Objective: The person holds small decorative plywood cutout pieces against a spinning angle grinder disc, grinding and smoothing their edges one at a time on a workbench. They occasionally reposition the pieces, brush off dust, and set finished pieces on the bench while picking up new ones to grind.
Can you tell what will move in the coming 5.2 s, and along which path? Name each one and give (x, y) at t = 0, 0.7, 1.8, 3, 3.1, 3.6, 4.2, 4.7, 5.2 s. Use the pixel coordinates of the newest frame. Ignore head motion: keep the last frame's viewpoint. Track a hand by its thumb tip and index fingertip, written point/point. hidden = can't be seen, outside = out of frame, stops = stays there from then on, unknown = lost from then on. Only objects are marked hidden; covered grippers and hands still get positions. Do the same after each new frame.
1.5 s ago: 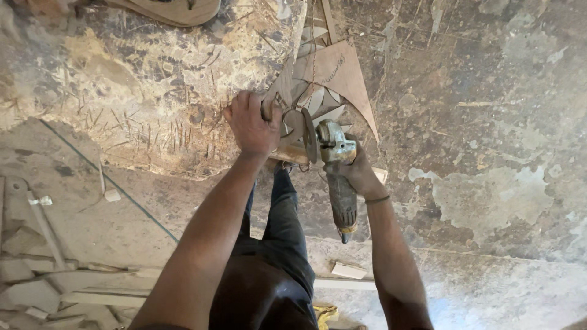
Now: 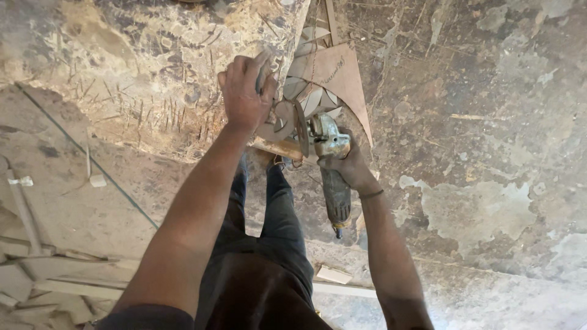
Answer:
angle grinder: (332, 165) (303, 198) (344, 150) (314, 173) (309, 181) (301, 191) (307, 182) (311, 198) (335, 161)
left hand: (270, 80)/(265, 53) (274, 79)/(270, 59) (264, 75)/(243, 48) (263, 79)/(242, 47) (263, 79)/(242, 48) (262, 76)/(242, 47) (263, 77)/(242, 48) (254, 88)/(228, 65) (278, 91)/(270, 87)
right hand: (321, 163)/(332, 131) (300, 196)/(311, 174) (334, 153)/(340, 119) (310, 170)/(320, 150) (305, 176)/(316, 157) (297, 185)/(306, 167) (301, 179)/(314, 158) (307, 195)/(310, 183) (329, 158)/(339, 131)

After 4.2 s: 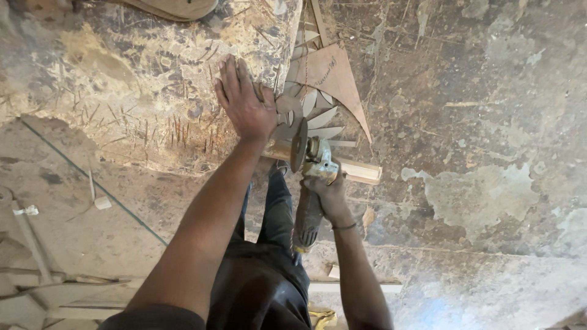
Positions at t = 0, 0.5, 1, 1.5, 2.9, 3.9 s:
angle grinder: (314, 183) (318, 199) (339, 160) (345, 154) (343, 153) (323, 187)
left hand: (261, 85)/(239, 59) (254, 97)/(227, 77) (278, 98)/(269, 94) (280, 95)/(270, 92) (277, 103)/(267, 94) (264, 104)/(256, 91)
right hand: (307, 181)/(318, 159) (314, 196)/(317, 184) (333, 158)/(339, 130) (335, 154)/(342, 121) (334, 154)/(338, 119) (319, 183)/(324, 165)

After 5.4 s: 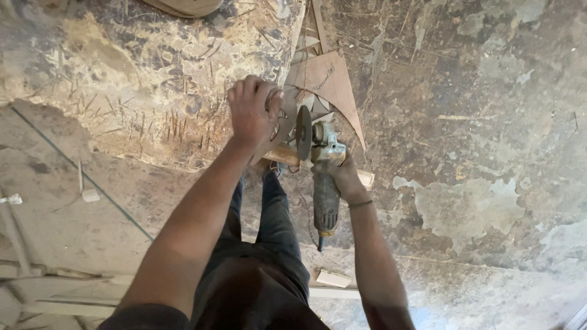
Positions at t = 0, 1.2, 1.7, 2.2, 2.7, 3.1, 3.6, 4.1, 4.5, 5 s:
angle grinder: (325, 170) (316, 184) (315, 167) (300, 191) (321, 161) (293, 193) (288, 209) (288, 190) (282, 217) (288, 191)
left hand: (279, 93)/(275, 88) (275, 84)/(267, 75) (276, 84)/(269, 78) (279, 84)/(269, 76) (277, 86)/(269, 77) (276, 83)/(267, 77) (272, 82)/(266, 75) stops
right hand: (320, 166)/(326, 148) (313, 179)/(318, 161) (310, 163)/(319, 142) (297, 184)/(307, 165) (314, 158)/(323, 132) (289, 191)/(300, 170) (281, 206)/(296, 182) (283, 188)/(294, 169) (279, 217)/(293, 190) (284, 187)/(293, 172)

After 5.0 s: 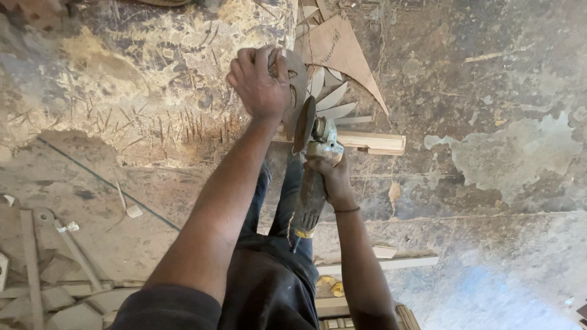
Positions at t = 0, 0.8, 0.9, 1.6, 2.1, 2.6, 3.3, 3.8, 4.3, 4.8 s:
angle grinder: (317, 168) (311, 197) (311, 195) (311, 198) (346, 184) (343, 152) (338, 153) (338, 153) (354, 142) (394, 156)
scroll-shaped plywood cutout: (293, 86) (294, 87) (293, 86) (294, 88) (275, 98) (273, 74) (272, 73) (270, 71) (276, 77) (209, 65)
left hand: (282, 51)/(271, 46) (283, 50)/(271, 45) (283, 50)/(271, 45) (280, 48)/(271, 43) (262, 68)/(246, 55) (249, 55)/(229, 56) (251, 57)/(232, 58) (250, 54)/(231, 57) (260, 65)/(235, 50) (213, 71)/(186, 66)
right hand: (312, 164)/(319, 147) (308, 196)/(317, 170) (307, 191)/(316, 168) (307, 197)/(316, 173) (342, 179)/(343, 167) (337, 153)/(342, 128) (331, 153)/(336, 126) (332, 153)/(337, 129) (350, 139)/(352, 126) (407, 139)/(406, 130)

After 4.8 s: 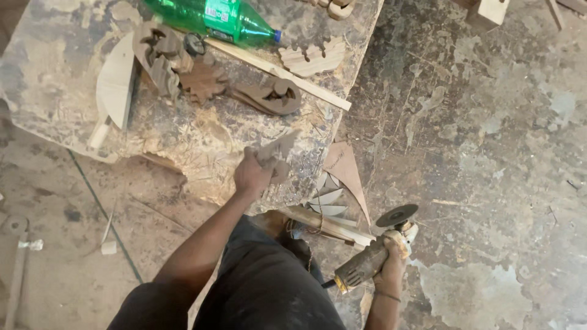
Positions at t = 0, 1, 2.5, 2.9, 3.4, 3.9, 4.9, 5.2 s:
angle grinder: (376, 252) (381, 267) (378, 287) (400, 278) (413, 271) (402, 259) (377, 207) (375, 198)
scroll-shaped plywood cutout: (277, 154) (268, 92) (288, 108) stops
scroll-shaped plywood cutout: hidden hidden (279, 180) (306, 170) (315, 162) (295, 179) (322, 174) (324, 172)
left hand: (274, 157)/(256, 149) (271, 100)/(272, 108) (290, 174)/(281, 152) (308, 144)/(308, 149) (316, 165)/(317, 158) (289, 180)/(280, 172) (315, 169)/(312, 170) (317, 169)/(312, 168)
right hand: (387, 241)/(387, 235) (393, 264)/(389, 256) (392, 281)/(399, 272) (414, 274)/(415, 265) (425, 267)/(423, 258) (410, 252)/(405, 243) (373, 213)/(363, 188) (373, 206)/(359, 183)

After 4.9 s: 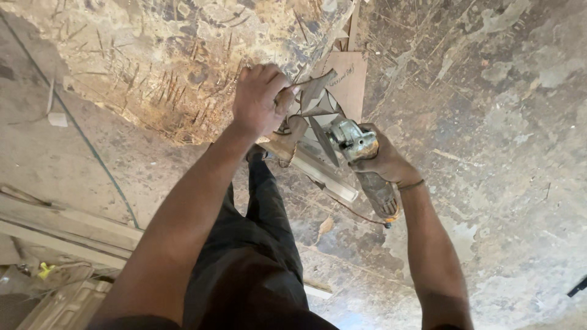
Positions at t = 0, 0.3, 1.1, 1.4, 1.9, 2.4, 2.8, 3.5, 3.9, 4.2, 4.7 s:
angle grinder: (360, 162) (362, 150) (355, 168) (336, 180) (349, 167) (325, 186) (312, 192) (303, 193) (284, 198) (302, 184) (271, 200)
right hand: (353, 169)/(352, 131) (355, 161)/(350, 122) (343, 175)/(347, 137) (329, 185)/(338, 152) (339, 173)/(344, 137) (315, 187)/(332, 156) (307, 191)/(324, 166) (296, 191)/(318, 166) (280, 194)/(298, 176) (297, 181)/(314, 163) (268, 197)/(290, 178)

